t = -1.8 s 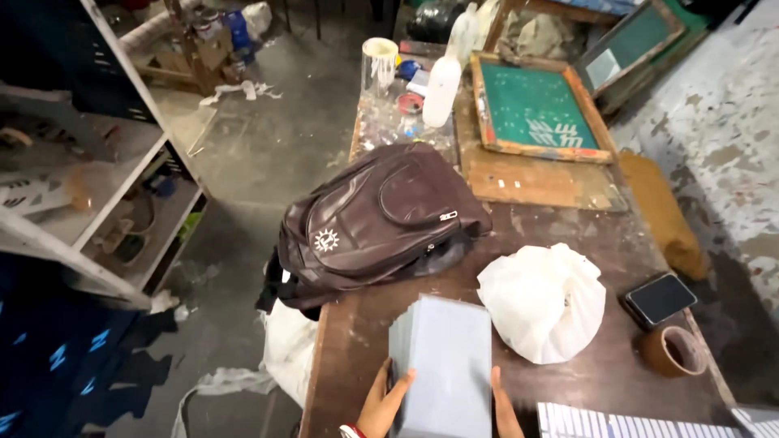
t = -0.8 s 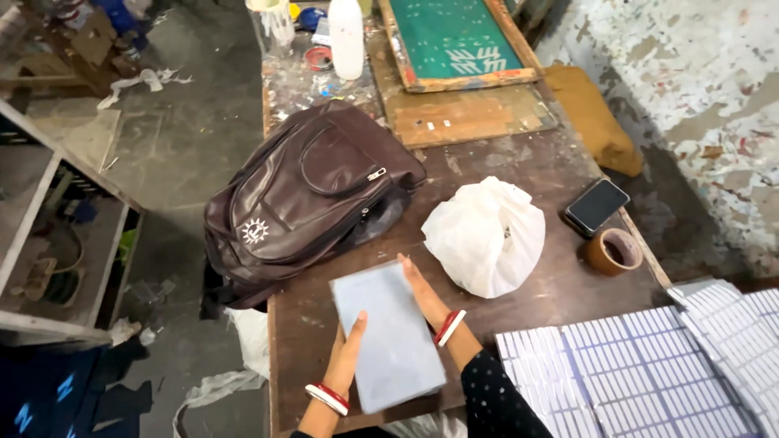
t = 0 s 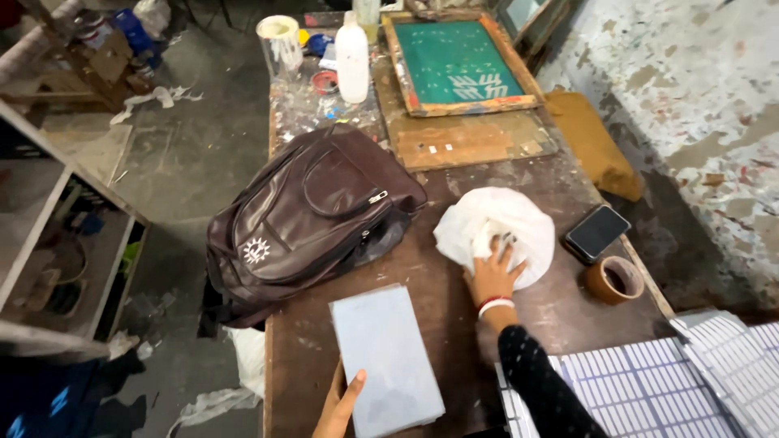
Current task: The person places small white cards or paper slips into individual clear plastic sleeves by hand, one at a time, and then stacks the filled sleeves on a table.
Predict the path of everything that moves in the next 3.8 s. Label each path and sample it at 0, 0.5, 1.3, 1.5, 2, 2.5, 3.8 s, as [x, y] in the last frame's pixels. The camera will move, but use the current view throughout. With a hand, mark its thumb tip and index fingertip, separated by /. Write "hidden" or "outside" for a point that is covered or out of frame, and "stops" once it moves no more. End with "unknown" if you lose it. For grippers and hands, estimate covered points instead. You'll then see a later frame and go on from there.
stack of clear plastic sleeves: [387, 360] [386, 363] [388, 363] [393, 365] [352, 366] [307, 375] [293, 368]
white plastic bag: [495, 236] [516, 219] stops
left hand: [360, 369]/[350, 348] [318, 354]/[344, 342] [333, 358]/[348, 341] [347, 365]/[349, 355] [321, 379]/[309, 368] [269, 386]/[265, 368] [262, 376]/[263, 360]
right hand: [464, 273]/[474, 240] [466, 270]/[487, 244] [435, 333]/[415, 336] [430, 339]/[414, 342] [365, 350]/[372, 346] [318, 359]/[330, 353] [306, 382]/[337, 341]

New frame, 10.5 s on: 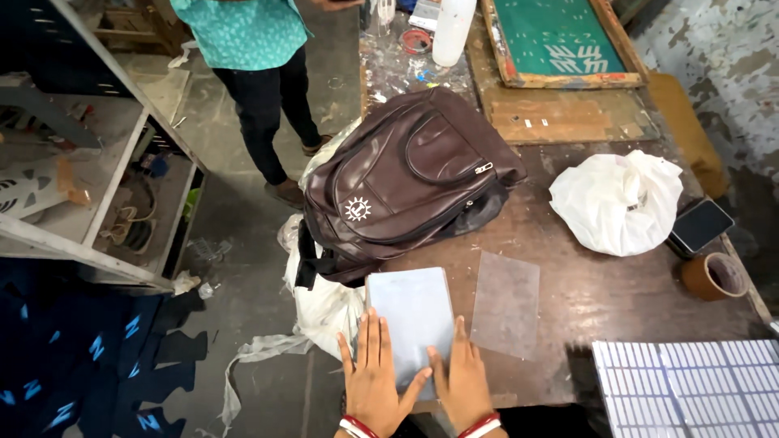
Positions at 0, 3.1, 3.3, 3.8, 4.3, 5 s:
stack of clear plastic sleeves: [411, 331] [403, 317] [406, 326] [413, 334] [417, 327] [413, 336]
clear plastic sleeve: hidden [485, 279] [551, 281] [500, 294] [519, 288] hidden
left hand: [428, 370]/[377, 319] [381, 345]/[361, 322] [403, 356]/[371, 316] [409, 365]/[374, 319] [426, 362]/[383, 313] [413, 363]/[368, 316]
right hand: [432, 354]/[453, 324] [575, 311]/[581, 296] [584, 308]/[592, 289] [482, 341]/[522, 313] [464, 346]/[487, 316] [532, 327]/[535, 307]

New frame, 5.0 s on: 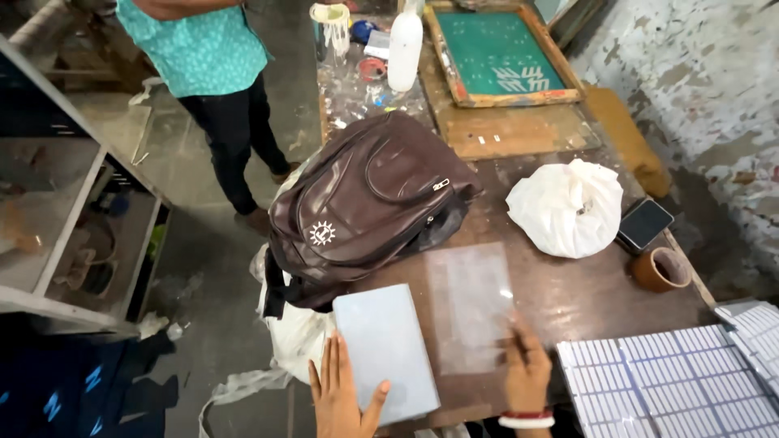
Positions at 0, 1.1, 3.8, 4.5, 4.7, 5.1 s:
stack of clear plastic sleeves: [385, 353] [383, 341] [381, 324] [378, 329] [382, 339] [379, 342]
left hand: [386, 380]/[339, 336] [395, 374]/[352, 330] [362, 339]/[357, 324] [399, 371]/[357, 330] stops
right hand: [502, 335]/[504, 315] [411, 371]/[404, 339] unknown

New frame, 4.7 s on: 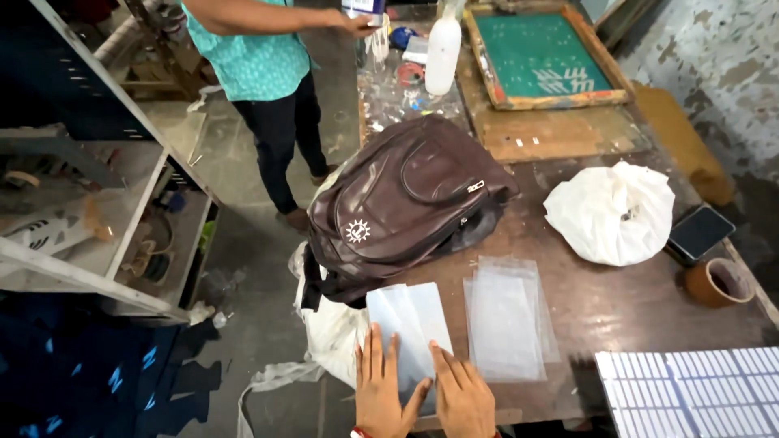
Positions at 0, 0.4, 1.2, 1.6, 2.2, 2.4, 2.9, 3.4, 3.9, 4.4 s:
clear plastic sleeve: [404, 338] [415, 338] [409, 340] [413, 340] [417, 336] [411, 339] [467, 342] [507, 321] hidden hidden
clear plastic sleeve: hidden hidden hidden hidden hidden hidden hidden hidden [436, 328] [501, 324]
right hand: [439, 373]/[439, 342] [440, 362]/[442, 337] [441, 378]/[431, 346] [445, 377]/[441, 339] [440, 355]/[447, 334] [440, 369]/[446, 361] [466, 385]/[452, 365] [492, 357]/[505, 340] [478, 363]/[475, 340] [443, 373]/[458, 346]

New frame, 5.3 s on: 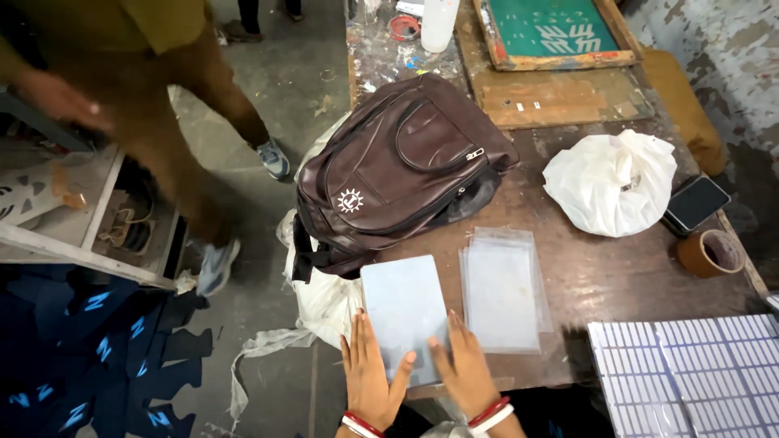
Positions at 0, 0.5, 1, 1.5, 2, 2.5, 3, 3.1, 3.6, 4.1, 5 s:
clear plastic sleeve: hidden [470, 287] [501, 292] hidden hidden hidden hidden hidden hidden hidden hidden
clear plastic sleeve: hidden hidden hidden [423, 303] [500, 295] hidden hidden hidden hidden hidden hidden
clear plastic sleeve: hidden hidden hidden hidden hidden hidden hidden hidden [407, 315] [398, 313] [501, 292]
right hand: [439, 342]/[454, 312] [497, 320]/[496, 297] [435, 342]/[450, 318] [471, 331]/[463, 307] [458, 333]/[469, 312] [433, 344]/[455, 310] [432, 342]/[453, 309] [432, 343]/[453, 309] [432, 344]/[445, 311] [436, 346]/[431, 310] [438, 343]/[453, 316]

